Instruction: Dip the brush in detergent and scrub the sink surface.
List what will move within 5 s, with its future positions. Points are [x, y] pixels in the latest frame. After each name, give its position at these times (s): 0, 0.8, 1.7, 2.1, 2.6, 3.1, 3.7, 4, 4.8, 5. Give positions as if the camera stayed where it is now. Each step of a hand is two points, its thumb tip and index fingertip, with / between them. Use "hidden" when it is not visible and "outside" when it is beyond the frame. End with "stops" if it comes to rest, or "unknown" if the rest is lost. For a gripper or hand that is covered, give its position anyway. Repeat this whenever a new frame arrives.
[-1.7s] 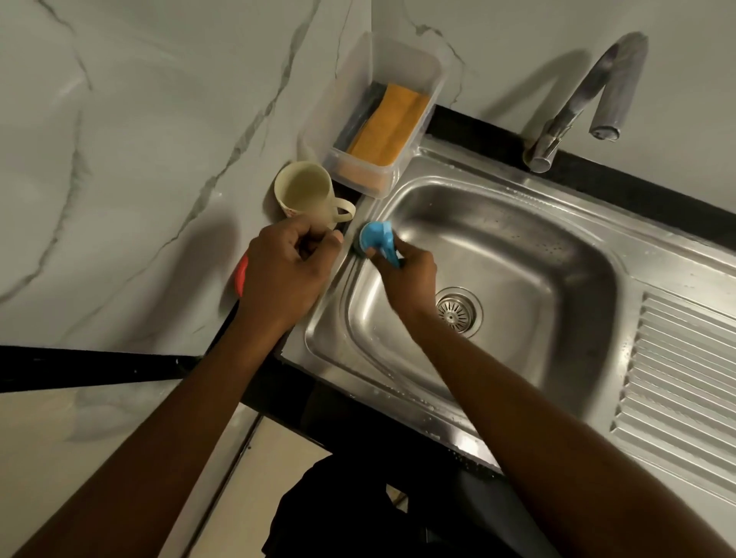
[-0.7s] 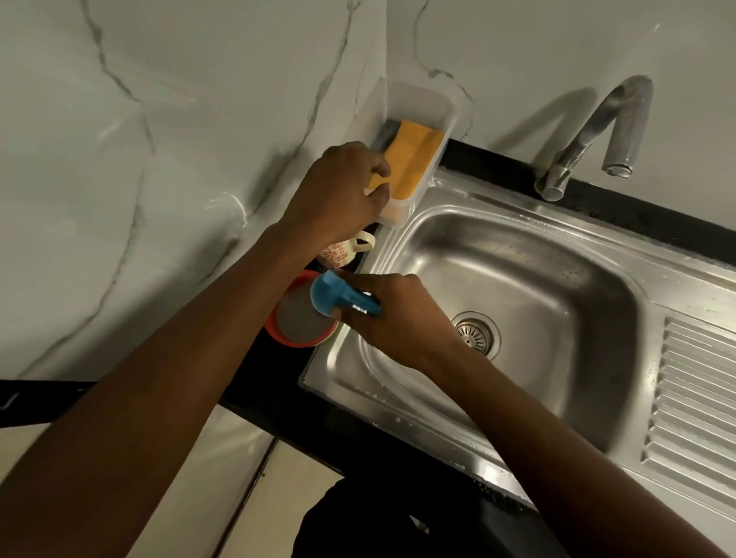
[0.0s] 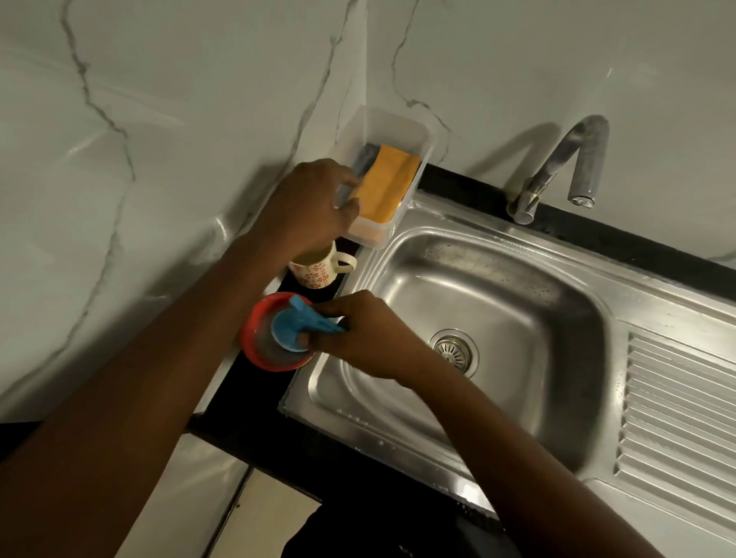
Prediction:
blue scrub brush: [300, 323] [405, 221] [413, 201] [426, 218] [384, 290] [367, 334] [378, 336] [383, 324] [398, 287] [374, 368]
clear plastic tub with cloths: [379, 175] [370, 149] [380, 140] [381, 147] [384, 165] [384, 166] [375, 176] stops
left hand: [360, 200]/[358, 176] [395, 208]/[377, 204] [401, 190]/[379, 182] [403, 196]/[382, 191] [404, 218]/[381, 220] [403, 227]/[385, 211] [382, 293]/[384, 299] [359, 344]/[365, 345] [373, 353]/[376, 359] [376, 349]/[379, 356]
right hand: [306, 336]/[305, 317] [396, 228]/[409, 215] [412, 210]/[421, 193] [424, 226]/[435, 208] [374, 297]/[388, 277] [357, 344]/[370, 319] [375, 332]/[376, 348] [379, 320]/[386, 336] [395, 283]/[402, 295] [368, 356]/[376, 366]

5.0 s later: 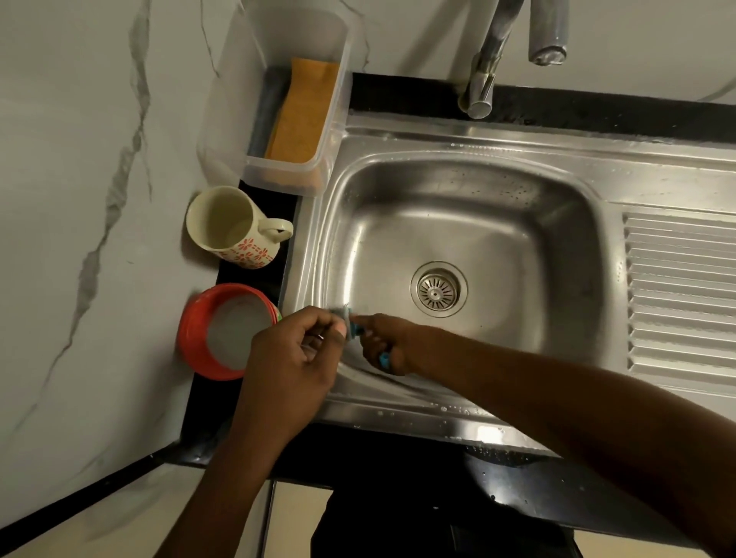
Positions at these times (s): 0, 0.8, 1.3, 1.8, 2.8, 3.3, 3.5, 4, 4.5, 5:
blue scrub brush: [357, 330] [359, 250] [358, 272] [316, 290] [404, 349] [473, 362] [380, 347] [366, 336] [410, 356] [433, 357]
left hand: [340, 323]/[345, 330] [318, 332]/[323, 334] [299, 340]/[307, 349] [260, 377]/[267, 386] [289, 399]/[296, 406] [314, 384]/[320, 389] [329, 380]/[337, 385] [340, 382]/[346, 390] [340, 388]/[346, 393] [340, 390]/[347, 395]
right hand: [347, 319]/[357, 329] [353, 246]/[362, 261] [349, 268]/[361, 279] [331, 276]/[327, 282] [411, 338]/[422, 343] [475, 359]/[495, 362] [394, 350]/[409, 355] [377, 342]/[392, 347] [416, 354]/[432, 359] [436, 356]/[450, 360]

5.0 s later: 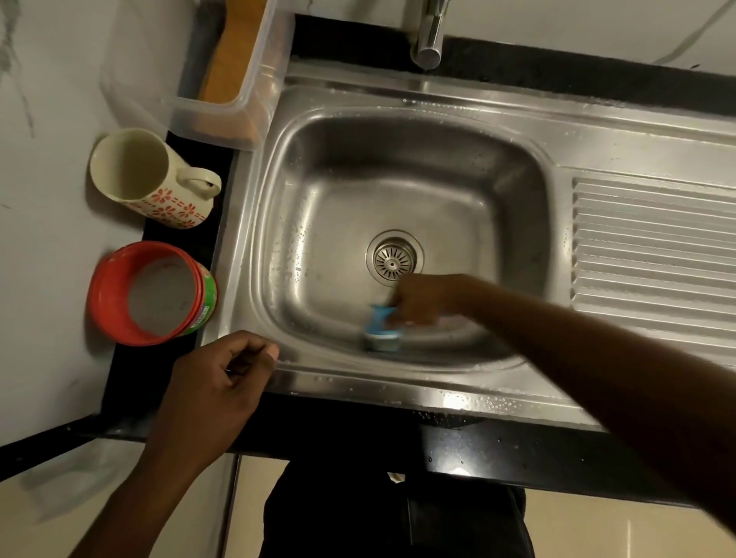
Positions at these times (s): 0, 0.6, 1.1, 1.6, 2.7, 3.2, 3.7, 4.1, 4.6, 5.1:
blue scrub brush: [383, 324] [361, 322] [445, 327] [445, 333] [342, 305] [125, 298] [250, 267] [505, 244] [494, 279] [485, 312]
left hand: [272, 354]/[279, 359] [267, 356]/[271, 361] [270, 363]/[275, 370] [280, 364]/[286, 371] [251, 341]/[256, 346] [235, 361]/[238, 373] [260, 357]/[266, 366] [333, 340]/[338, 346] [358, 341]/[365, 347] [351, 338]/[358, 345]
right hand: [385, 323]/[401, 327] [370, 326]/[386, 326] [449, 330]/[462, 329] [454, 336]/[464, 334] [350, 302]/[363, 304] [130, 298]/[126, 268] [252, 261]/[258, 255] [505, 255]/[505, 226] unknown

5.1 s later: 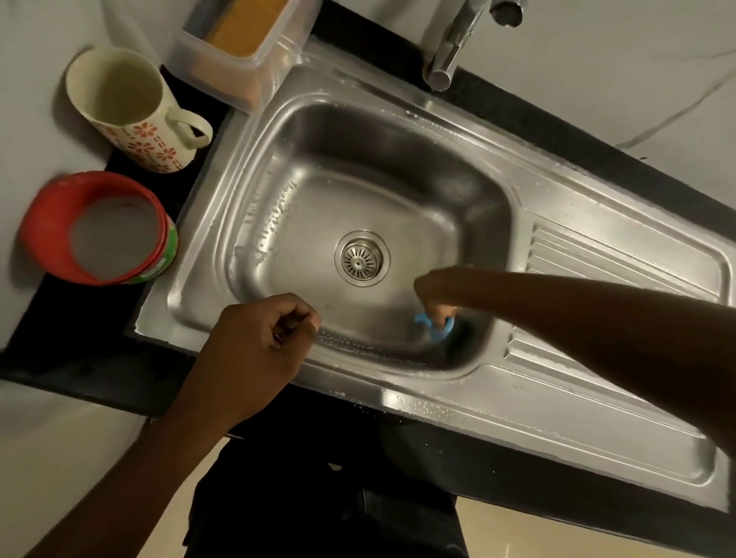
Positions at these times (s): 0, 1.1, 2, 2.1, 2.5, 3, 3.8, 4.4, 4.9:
blue scrub brush: [436, 326] [435, 332] [443, 307] [425, 337] [433, 340] [437, 341] [222, 223] [84, 225] [79, 214]
left hand: [313, 321]/[320, 329] [325, 317]/[329, 326] [332, 339]/[336, 349] [328, 336]/[332, 346] [324, 331]/[328, 341] [291, 323]/[295, 333] [212, 311]/[217, 319] [149, 315]/[154, 328] [181, 311]/[179, 329]
right hand: [446, 310]/[448, 302] [439, 335]/[453, 322] [446, 313]/[447, 292] [433, 347]/[439, 328] [437, 345]/[453, 339] [443, 339]/[455, 336] [223, 218]/[223, 198] [83, 220]/[107, 205] [87, 217]/[75, 178]

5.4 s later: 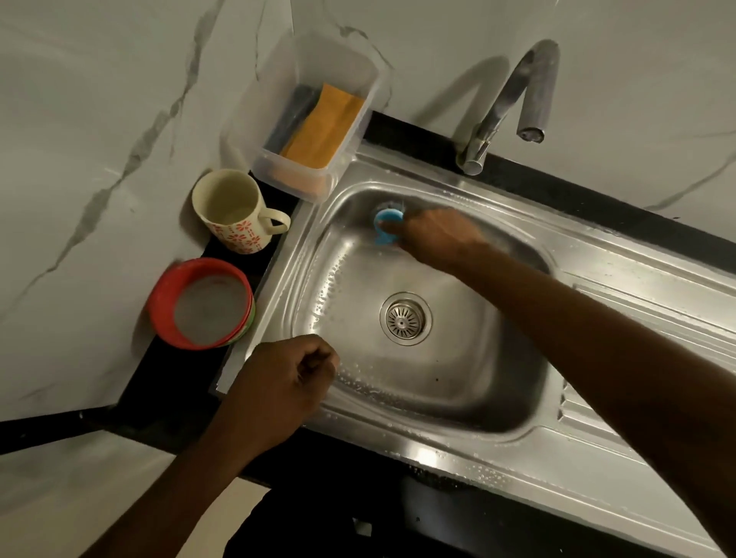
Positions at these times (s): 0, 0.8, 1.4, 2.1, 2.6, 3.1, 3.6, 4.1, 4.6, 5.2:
blue scrub brush: [389, 224] [450, 257] [389, 239] [361, 230] [451, 255] [493, 268] [507, 265] [473, 270] [481, 296] [484, 287]
left hand: [335, 360]/[340, 369] [345, 361]/[350, 370] [337, 348]/[342, 354] [349, 349]/[355, 355] [342, 348]/[347, 354] [357, 342]/[360, 351] [376, 349]/[377, 360] [372, 354]/[376, 364] [374, 360]/[378, 368] [377, 365]/[381, 375]
right hand: [397, 244]/[383, 219] [445, 268]/[468, 250] [400, 247]/[388, 229] [381, 249]/[357, 229] [462, 272]/[445, 247] [495, 287]/[486, 263] [512, 286]/[503, 255] [472, 280]/[468, 261] [490, 297]/[493, 288] [495, 285]/[501, 280]

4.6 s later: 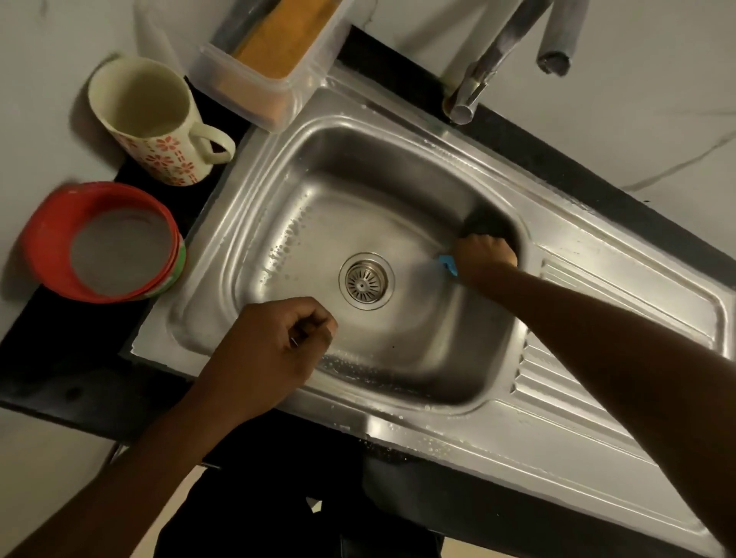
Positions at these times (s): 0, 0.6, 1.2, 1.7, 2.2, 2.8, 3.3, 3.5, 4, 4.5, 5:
blue scrub brush: [450, 263] [455, 254] [469, 248] [458, 296] [460, 326] [471, 328] [507, 271] [474, 359] [445, 318] [118, 227] [76, 241]
left hand: [329, 327]/[334, 336] [333, 333]/[337, 343] [341, 317]/[342, 330] [318, 318]/[321, 328] [328, 326]/[329, 336] [317, 334]/[319, 346] [313, 339]/[316, 350] [314, 347]/[317, 357] [249, 349]/[254, 361] [177, 341]/[185, 354] [169, 345]/[175, 358]
right hand: [459, 265]/[463, 256] [467, 253]/[473, 248] [483, 250]/[491, 238] [467, 299]/[471, 284] [461, 325]/[468, 306] [477, 333]/[481, 317] [508, 280]/[520, 260] [479, 364]/[475, 342] [443, 330]/[440, 296] [123, 230]/[107, 185] [88, 240]/[124, 239]

